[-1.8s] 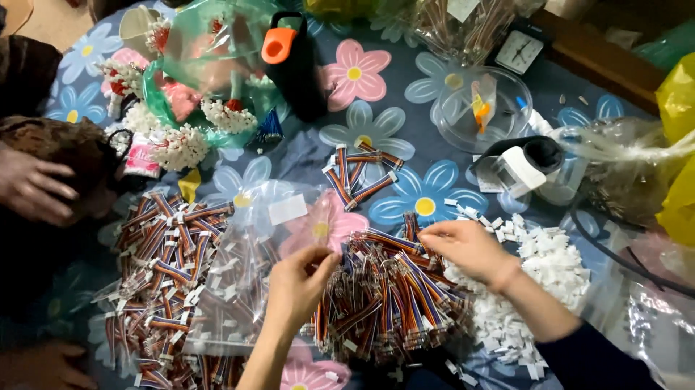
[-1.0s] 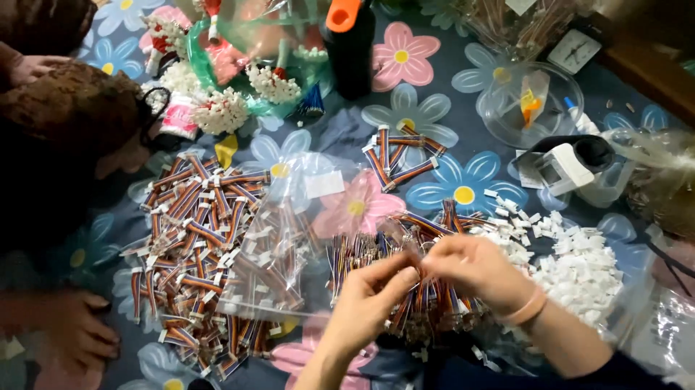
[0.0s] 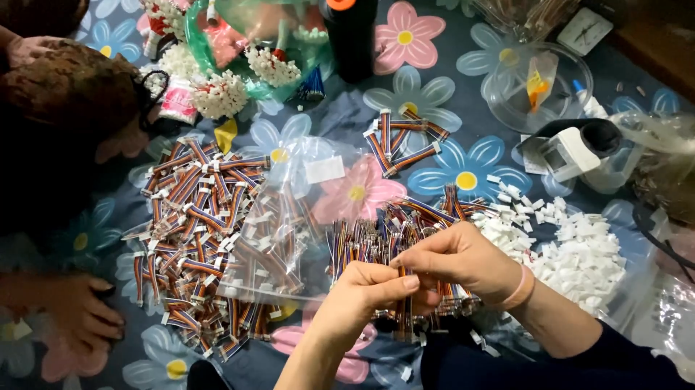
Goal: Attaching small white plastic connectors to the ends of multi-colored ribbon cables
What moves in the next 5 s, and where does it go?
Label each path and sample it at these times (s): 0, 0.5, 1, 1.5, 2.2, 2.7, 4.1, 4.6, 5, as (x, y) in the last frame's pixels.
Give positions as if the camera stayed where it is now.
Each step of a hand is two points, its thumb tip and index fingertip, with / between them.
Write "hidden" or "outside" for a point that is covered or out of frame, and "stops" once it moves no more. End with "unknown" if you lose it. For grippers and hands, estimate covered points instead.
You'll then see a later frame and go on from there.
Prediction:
multi-colored ribbon cable: (406, 295) (414, 276) (417, 288) (405, 285) (408, 293) (426, 298) (403, 295) (400, 300) (399, 290)
small white plastic connector: hidden hidden (423, 264) (413, 259) (413, 270) (424, 276) (416, 280) (409, 284) (408, 276)
left hand: (418, 284)/(429, 296) (417, 262)/(426, 271) (420, 276)/(426, 288) (412, 273)/(420, 283) (411, 282)/(419, 289) (413, 284)/(417, 294) (410, 297)/(404, 302) (403, 297)/(398, 303) (408, 286)/(404, 299)
right hand: (403, 261)/(394, 272) (421, 235)/(404, 245) (423, 252)/(411, 250) (415, 259)/(397, 254) (417, 275)/(399, 268) (423, 279)/(406, 267) (419, 287)/(408, 273) (412, 289)/(406, 278) (409, 282)/(404, 270)

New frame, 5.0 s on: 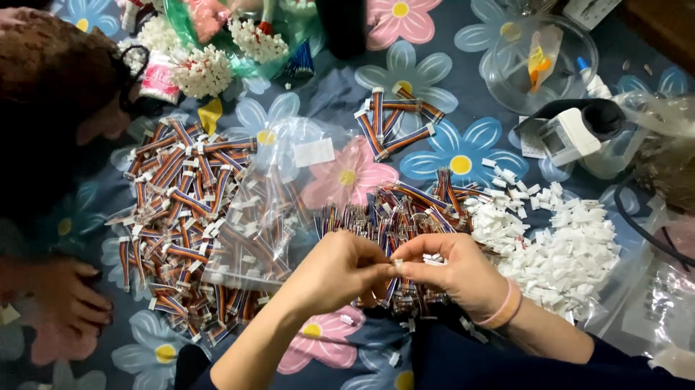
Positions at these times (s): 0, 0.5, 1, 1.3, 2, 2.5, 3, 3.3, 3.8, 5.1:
multi-colored ribbon cable: (389, 277) (389, 270) (389, 267) (388, 184) (378, 123) stops
multi-colored ribbon cable: hidden hidden hidden hidden hidden (392, 240) (392, 264) (402, 285) (411, 263) (410, 255)
handful of white plastic connectors: (433, 259) (434, 257) (434, 259) (435, 261) (439, 264) (442, 267) (440, 284) hidden hidden hidden
left hand: (396, 275)/(391, 288) (393, 273)/(384, 300) (393, 265)/(388, 283) (411, 191)/(405, 199) (386, 266)/(380, 259) (397, 236)/(388, 238) (386, 232)/(402, 222) (423, 272)/(437, 283) (414, 252)/(422, 253) (411, 246)/(418, 250)
right hand: (398, 269)/(394, 257) (398, 264)/(394, 256) (399, 261)/(398, 249) (453, 214)/(450, 207) (498, 207)/(500, 202) (416, 263)/(407, 273) (401, 288)/(414, 306) (412, 253)/(402, 252) (427, 220)/(401, 241) (413, 234)/(405, 236)

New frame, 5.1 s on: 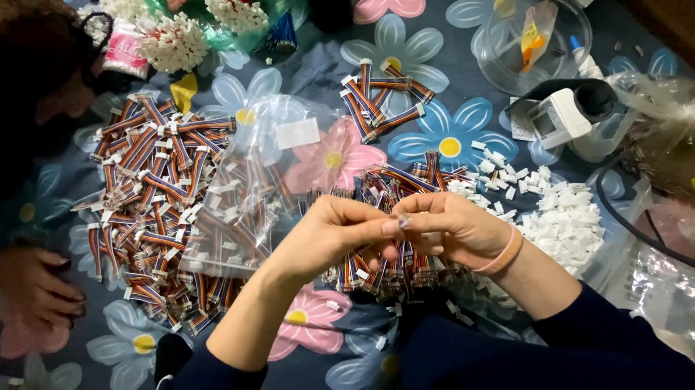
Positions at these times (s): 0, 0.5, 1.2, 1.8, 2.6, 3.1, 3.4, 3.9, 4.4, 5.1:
multi-colored ribbon cable: (397, 241) (391, 244) (388, 246) (384, 251) (386, 237) (383, 233) (380, 230) (377, 225) (378, 220) (383, 208)
small white plastic connector: (403, 221) (397, 221) (397, 224) (393, 227) (391, 216) (389, 216) (386, 216) (384, 219) (389, 217) (398, 207)
left hand: (399, 232)/(406, 235) (392, 234)/(395, 240) (388, 237)/(386, 246) (386, 241)/(380, 247) (387, 221)/(385, 237) (375, 222)/(377, 240) (375, 223)/(380, 239) (374, 217)/(366, 243) (379, 219)/(370, 241) (378, 219)/(371, 219)
right hand: (401, 218)/(393, 221) (405, 223)/(393, 218) (408, 227)/(398, 217) (402, 228)/(394, 222) (393, 219)/(387, 210) (394, 218)/(389, 209) (389, 221)/(386, 211) (386, 221)/(383, 212) (388, 220)/(386, 211) (399, 210)/(393, 203)

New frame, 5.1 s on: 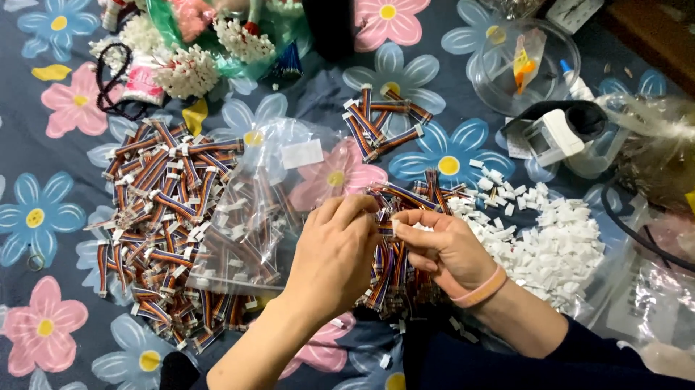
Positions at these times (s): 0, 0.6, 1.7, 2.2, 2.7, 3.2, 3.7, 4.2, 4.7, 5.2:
multi-colored ribbon cable: (381, 227) (377, 135) (371, 123) stops
multi-colored ribbon cable: hidden hidden (378, 241) (376, 238) (371, 248) (386, 288) (400, 271) (395, 272) (387, 270) (396, 279)
handful of white plastic connectors: (421, 229) (454, 230) hidden hidden hidden hidden hidden (426, 252) (422, 251) (419, 251)
left hand: (376, 238)/(369, 238) (374, 169)/(375, 150) (386, 250)/(372, 261) (392, 251)/(404, 250) (366, 231)/(378, 234) (397, 263)/(409, 269) (399, 253)/(403, 256) (392, 257)/(402, 256) (387, 260)/(399, 262) (391, 272)/(398, 280)
right hand: (397, 229)/(391, 222) (430, 195)/(425, 198) (382, 277)/(396, 299) (390, 274)/(411, 286) (378, 277)/(409, 292) (385, 235)/(380, 252) (392, 226)/(387, 234) (406, 237)/(391, 227) (398, 248)/(392, 244) (396, 249)/(383, 248)

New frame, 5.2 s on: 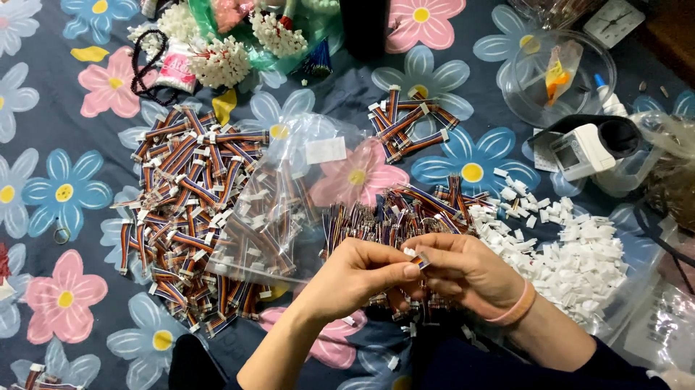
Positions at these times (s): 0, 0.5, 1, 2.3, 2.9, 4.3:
multi-colored ribbon cable: (418, 280) (431, 289) (421, 289) (404, 277) (401, 277) (401, 257)
small white plastic connector: (412, 252) (422, 232) (416, 262) (412, 259) (410, 260) (410, 248)
left hand: (416, 272)/(422, 281) (435, 288)/(446, 274) (416, 279)/(422, 281) (403, 270)/(400, 276) (401, 270)/(399, 279) (398, 250)/(402, 267)
right hand: (419, 250)/(405, 248) (428, 230)/(413, 230) (424, 267)/(411, 262) (418, 263)/(410, 255) (413, 263)/(410, 257) (411, 255)/(407, 246)

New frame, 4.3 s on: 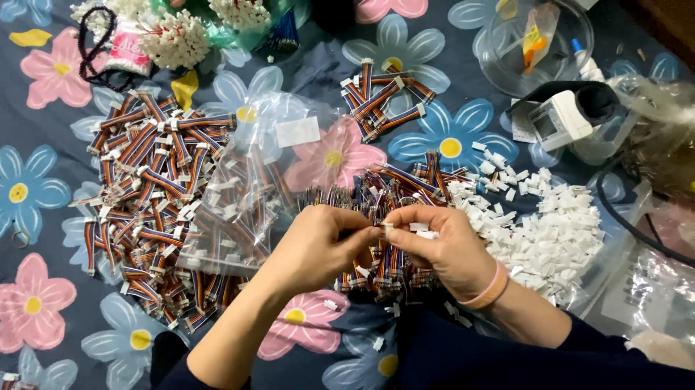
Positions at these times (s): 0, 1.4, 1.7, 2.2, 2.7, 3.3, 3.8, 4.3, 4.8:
multi-colored ribbon cable: (380, 238) (385, 229) (385, 227) (364, 85) stops
multi-colored ribbon cable: hidden hidden hidden hidden (396, 240) (381, 222) (381, 232) (391, 271) (397, 247)
left hand: (373, 232)/(379, 249) (384, 231)/(386, 237) (385, 218)/(390, 230) (414, 269)/(399, 260) (371, 217)/(368, 197) (403, 239)/(390, 256) (388, 223)/(401, 220) (402, 252)/(418, 259) (396, 232)/(403, 231)
right hand: (389, 236)/(385, 227) (397, 231)/(395, 223) (407, 222)/(402, 218) (441, 241)/(439, 255) (415, 258)/(407, 277) (401, 254)/(418, 274) (390, 265)/(416, 279) (395, 222)/(382, 234) (404, 210)/(387, 213)

